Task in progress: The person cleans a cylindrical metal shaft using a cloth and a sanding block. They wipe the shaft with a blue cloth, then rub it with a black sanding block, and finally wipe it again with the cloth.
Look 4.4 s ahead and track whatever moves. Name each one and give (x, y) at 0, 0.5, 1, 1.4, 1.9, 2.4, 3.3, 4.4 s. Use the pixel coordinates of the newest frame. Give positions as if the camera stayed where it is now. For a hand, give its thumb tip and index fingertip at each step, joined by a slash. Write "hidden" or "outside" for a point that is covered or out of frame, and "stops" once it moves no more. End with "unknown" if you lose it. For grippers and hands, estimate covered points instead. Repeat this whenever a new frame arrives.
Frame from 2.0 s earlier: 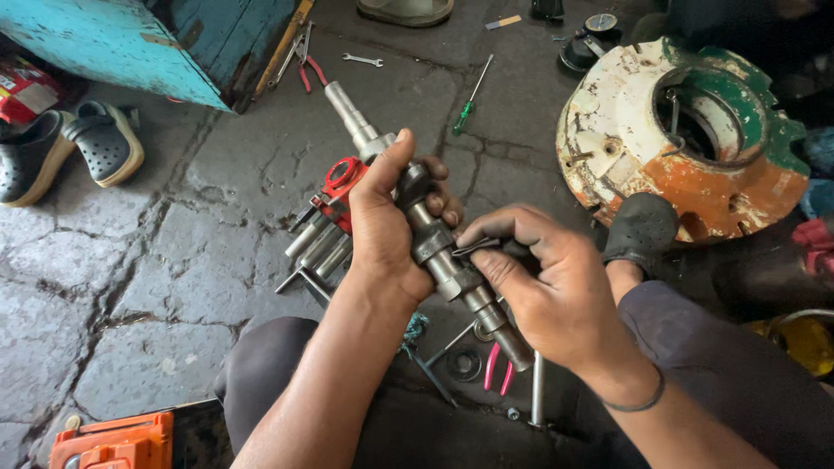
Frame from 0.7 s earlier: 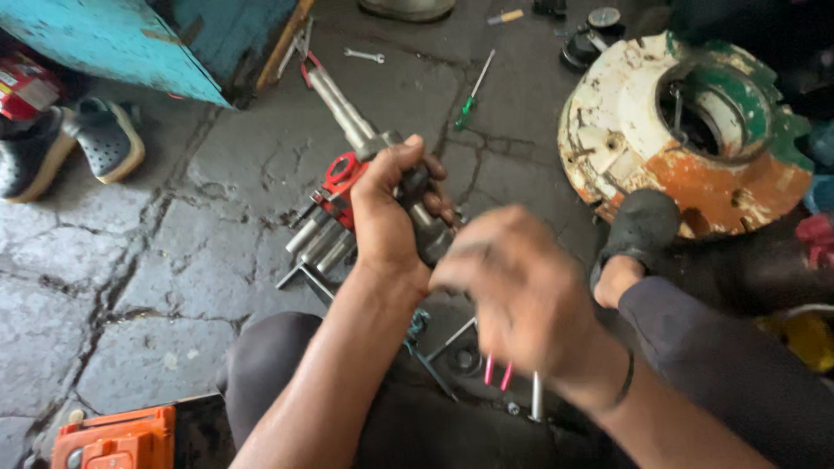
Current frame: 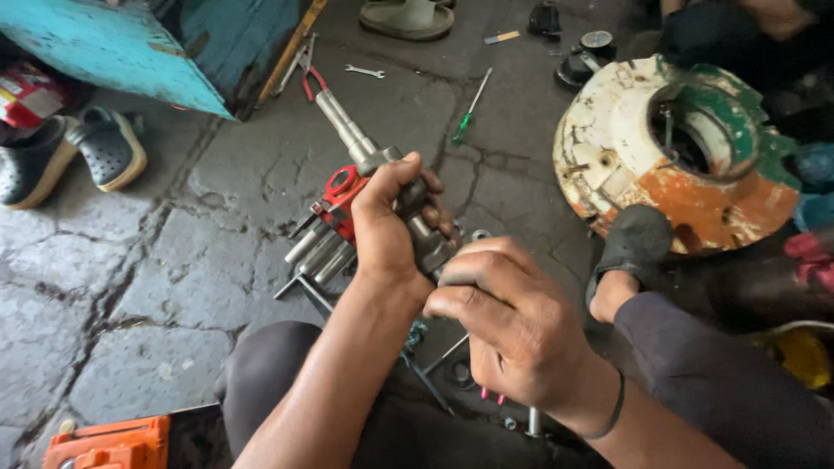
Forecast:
steel crankshaft: (418, 229) (415, 229) (412, 230) (408, 219) (403, 218) (405, 217) (414, 225) (405, 221)
black folded sandpaper: (456, 280) (463, 272) (450, 290) (472, 251) (465, 257) (475, 247) (463, 274) (469, 247)
left hand: (407, 155)/(424, 185) (401, 154)/(418, 186) (402, 153)/(415, 184) (406, 159)/(412, 177) (398, 160)/(402, 177) (394, 148)/(414, 179) (402, 157)/(421, 187) (401, 156)/(414, 183)
right hand: (455, 284)/(433, 277) (480, 282)/(454, 276) (463, 278)/(436, 265) (500, 258)/(456, 247) (488, 268)/(447, 255) (490, 261)/(470, 251) (476, 284)/(442, 281) (494, 262)/(459, 243)

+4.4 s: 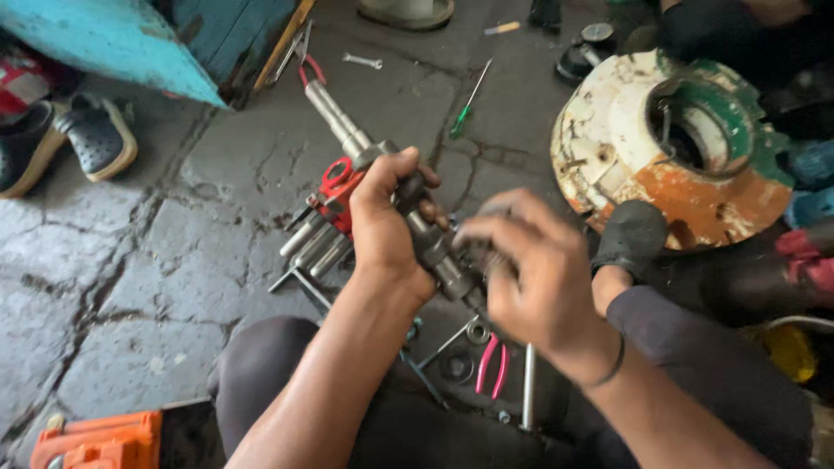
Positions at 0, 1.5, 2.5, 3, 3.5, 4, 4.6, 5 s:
black folded sandpaper: (477, 248) (490, 252) (491, 255) (480, 267) (484, 241) (495, 249) (496, 247) (463, 262)
left hand: (411, 155)/(423, 182) (412, 153)/(425, 180) (408, 156)/(429, 185) (408, 155)/(430, 182) (392, 149)/(433, 174) (396, 137)/(432, 183) (394, 142)/(434, 187) (404, 149)/(431, 189)
right hand: (502, 262)/(468, 243) (504, 261)/(470, 248) (499, 256)/(456, 239) (513, 275)/(474, 261) (494, 254)/(471, 261) (486, 255)/(483, 250) (492, 257)/(479, 237) (474, 285)/(458, 268)

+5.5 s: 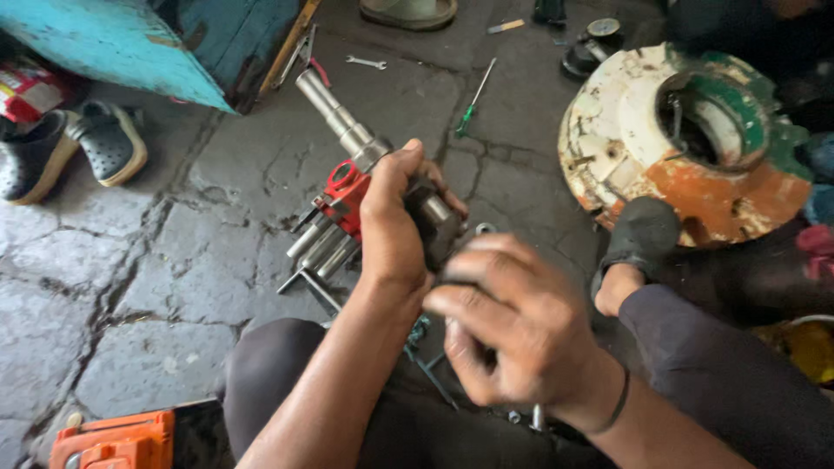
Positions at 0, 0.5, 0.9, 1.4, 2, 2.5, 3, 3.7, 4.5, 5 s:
steel crankshaft: (420, 211) (415, 208) (413, 194) (413, 193) (417, 202) (410, 228) (404, 259) (402, 260) (400, 231) (411, 239)
black folded sandpaper: (457, 281) (456, 283) (470, 246) (470, 246) (468, 273) (526, 223) (424, 191) (424, 196) (397, 185) (417, 190)
blue-green cloth rag: (417, 331) (417, 331) (417, 331) (417, 331) (417, 331) (417, 331) (417, 331) (437, 344) (450, 289) (452, 318)
left hand: (404, 145)/(427, 179) (402, 140)/(422, 171) (413, 142)/(426, 175) (428, 148)/(434, 179) (419, 155)/(435, 180) (386, 156)/(430, 193) (380, 191)/(428, 205) (379, 200)/(420, 213) (400, 183)/(402, 190) (412, 203)/(414, 208)
right hand: (445, 292)/(424, 272) (459, 306)/(442, 281) (482, 285)/(469, 259) (476, 290)/(463, 259) (473, 300)/(457, 282) (536, 228)/(520, 215) (441, 195)/(452, 186) (432, 356)/(437, 322) (451, 305)/(457, 260) (465, 301)/(453, 258)

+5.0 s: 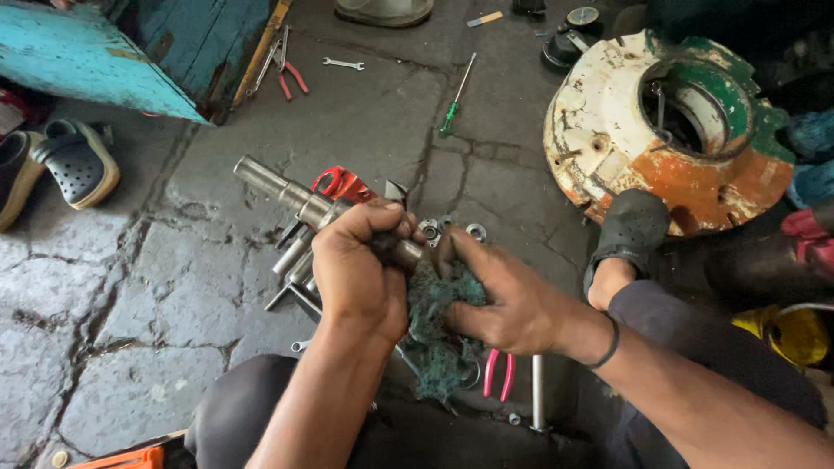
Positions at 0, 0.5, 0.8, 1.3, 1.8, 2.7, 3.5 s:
steel crankshaft: (391, 248) (387, 249) (381, 244) (380, 237) (393, 241) (388, 237) (351, 232)
black folded sandpaper: (395, 194) (394, 187) (390, 178) (386, 184) (417, 188) (402, 182) (344, 170)
blue-green cloth rag: (440, 326) (503, 225) (475, 297) (434, 281) (446, 287) (440, 278) (631, 192)
left hand: (390, 208)/(393, 214) (352, 215)/(369, 237) (359, 203)/(364, 226) (365, 202)/(364, 213) (396, 214)/(404, 225) (389, 204)/(394, 211) (306, 194)/(321, 213)
right hand: (452, 310)/(437, 265) (510, 211)/(521, 192) (518, 268)/(478, 271) (438, 316)/(448, 266) (432, 332)/(440, 244) (432, 320)/(455, 264) (673, 186)/(632, 149)

